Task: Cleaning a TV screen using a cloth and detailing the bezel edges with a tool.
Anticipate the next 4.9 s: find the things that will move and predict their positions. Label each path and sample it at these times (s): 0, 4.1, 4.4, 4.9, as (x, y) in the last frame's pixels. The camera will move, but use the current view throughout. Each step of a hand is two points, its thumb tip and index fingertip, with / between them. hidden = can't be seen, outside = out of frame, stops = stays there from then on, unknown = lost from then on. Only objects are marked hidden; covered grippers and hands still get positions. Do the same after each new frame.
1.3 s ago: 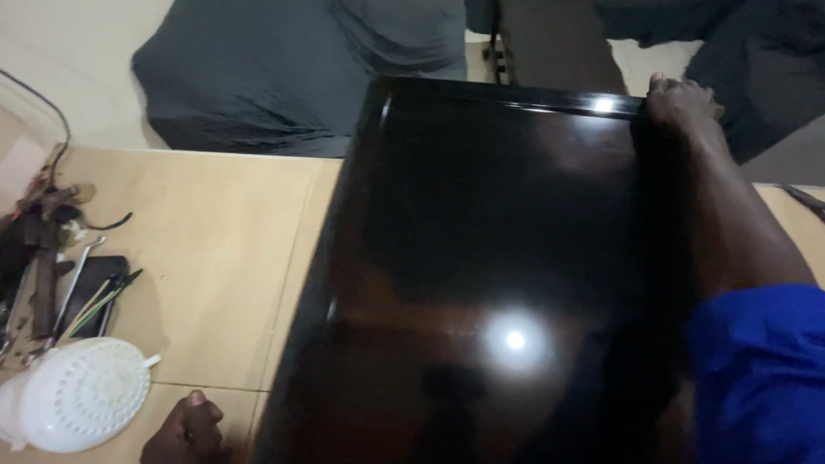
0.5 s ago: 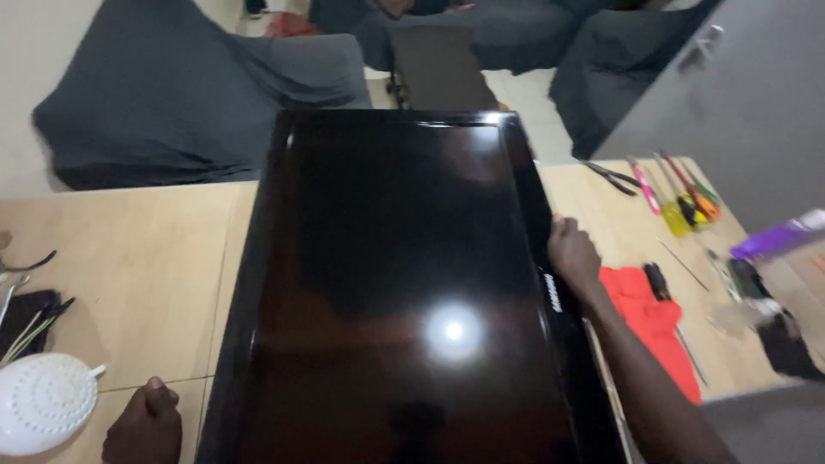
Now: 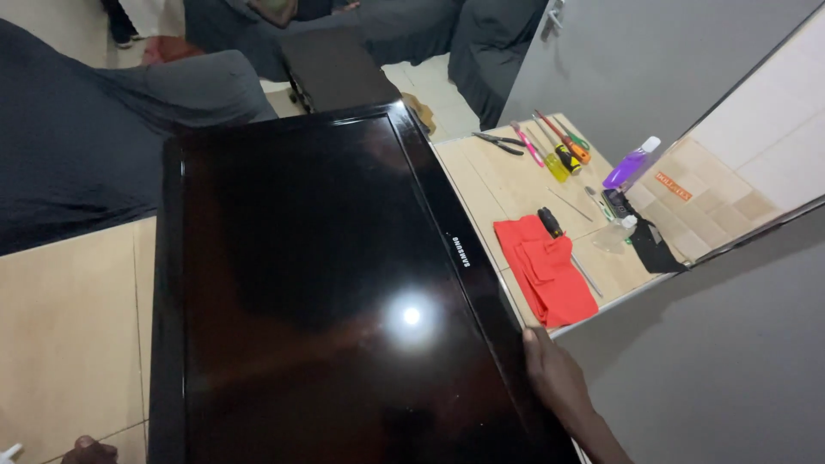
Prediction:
dark cleaning cloth: (654, 247) (654, 247) (300, 416) (245, 288)
left hand: (46, 433)/(33, 432) outside/(107, 456) outside outside
right hand: (530, 337)/(527, 340) outside/(463, 431) outside (224, 296)/(232, 290)

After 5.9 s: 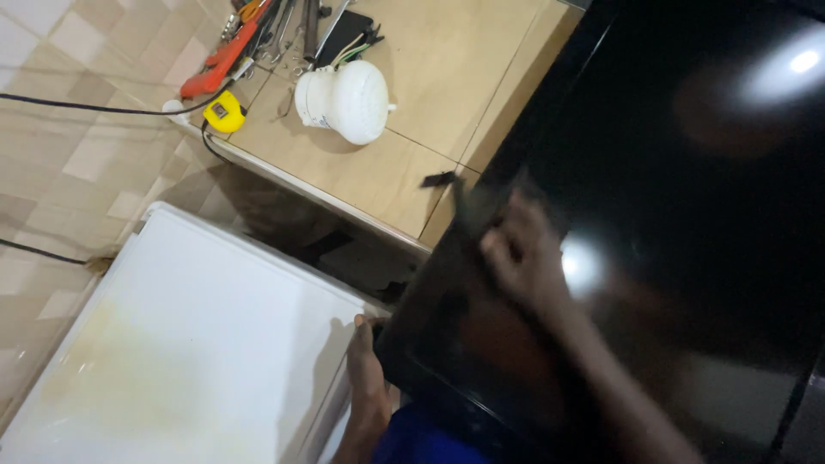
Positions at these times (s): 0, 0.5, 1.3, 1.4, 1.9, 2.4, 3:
dark cleaning cloth: (483, 213) (459, 357) (479, 371) (518, 380) (472, 324) (583, 420) (552, 376)
left hand: (358, 320)/(392, 323) (357, 319)/(393, 323) (360, 313)/(395, 312) (361, 313)/(394, 311) (365, 306)/(393, 301) (368, 308)/(401, 305) (391, 307)/(421, 303)
right hand: (492, 247)/(495, 243) (537, 359)/(509, 345) (477, 388)/(461, 384) (513, 412)/(494, 398) (493, 325)/(478, 312) (594, 441)/(581, 417) (508, 385)/(502, 375)

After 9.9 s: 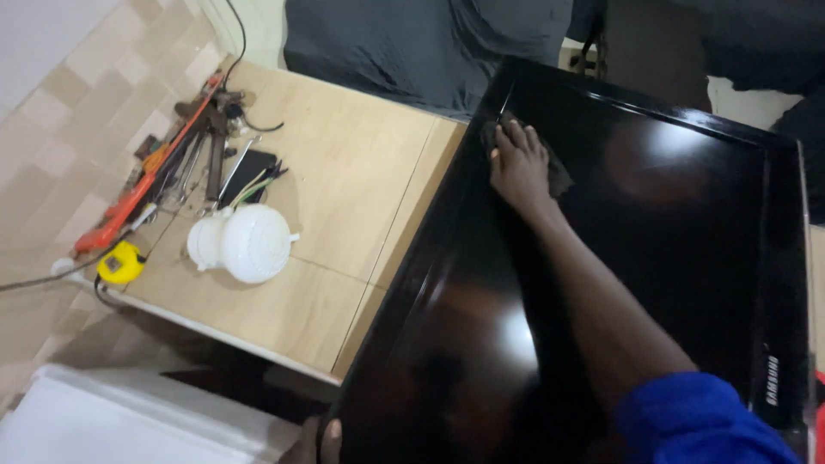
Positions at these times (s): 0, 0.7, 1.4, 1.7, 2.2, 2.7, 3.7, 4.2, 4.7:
dark cleaning cloth: (528, 157) (483, 240) (432, 309) (478, 231) (406, 389) outside outside outside outside
left hand: (332, 429)/(332, 429) (329, 430)/(314, 430) (311, 450)/(308, 444) outside outside outside outside outside outside
right hand: (495, 154)/(501, 128) (452, 237)/(459, 205) (407, 322)/(423, 279) (447, 222)/(474, 196) (399, 393)/(402, 360) outside outside outside outside

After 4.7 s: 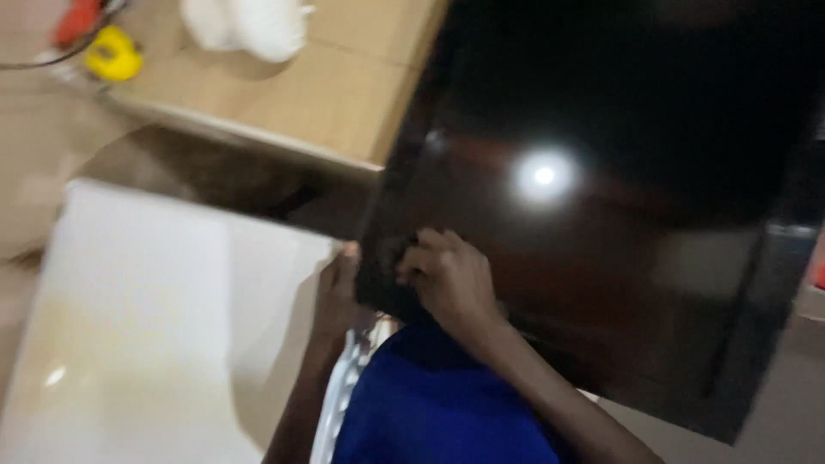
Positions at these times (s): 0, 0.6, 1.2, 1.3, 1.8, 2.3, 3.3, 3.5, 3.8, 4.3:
dark cleaning cloth: (404, 255) (576, 297) (563, 281) (590, 292) (640, 316) (466, 247) (614, 268) (592, 184) (735, 221) (703, 110)
left hand: (352, 248)/(369, 255) (372, 243)/(385, 257) (371, 230)/(385, 256) (370, 233)/(386, 257) (370, 229)/(385, 245) (381, 226)/(397, 245) (389, 219)/(404, 256) (389, 216)/(401, 253) (364, 232)/(382, 248) (364, 234)/(377, 267)
right hand: (410, 267)/(414, 281) (567, 318)/(578, 319) (584, 293)/(600, 297) (601, 320)/(605, 322) (638, 344)/(651, 347) (480, 272)/(476, 271) (605, 300)/(600, 275) (584, 198)/(579, 175) (735, 235)/(733, 224) (717, 123)/(739, 110)

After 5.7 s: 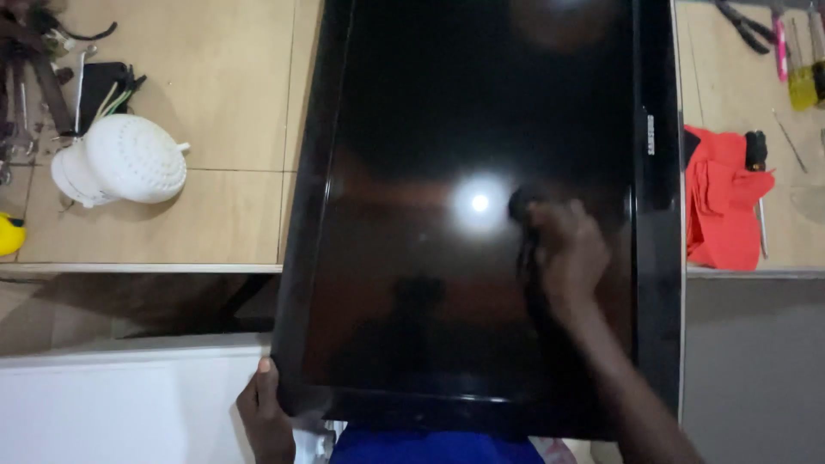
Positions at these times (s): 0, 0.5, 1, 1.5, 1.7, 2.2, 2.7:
dark cleaning cloth: (530, 206) (439, 280) (415, 207) (439, 198) (419, 152) (305, 300) (299, 195)
left hand: (262, 365)/(286, 393) (253, 376)/(279, 399) (250, 380)/(274, 398) (246, 386)/(273, 385) (242, 385)/(269, 399) (236, 393)/(268, 401) (232, 396)/(257, 406)
right hand: (549, 243)/(535, 210) (455, 307)/(436, 295) (438, 233)/(407, 210) (467, 213)/(452, 203) (428, 169)/(419, 158) (319, 324)/(295, 317) (310, 209)/(309, 210)

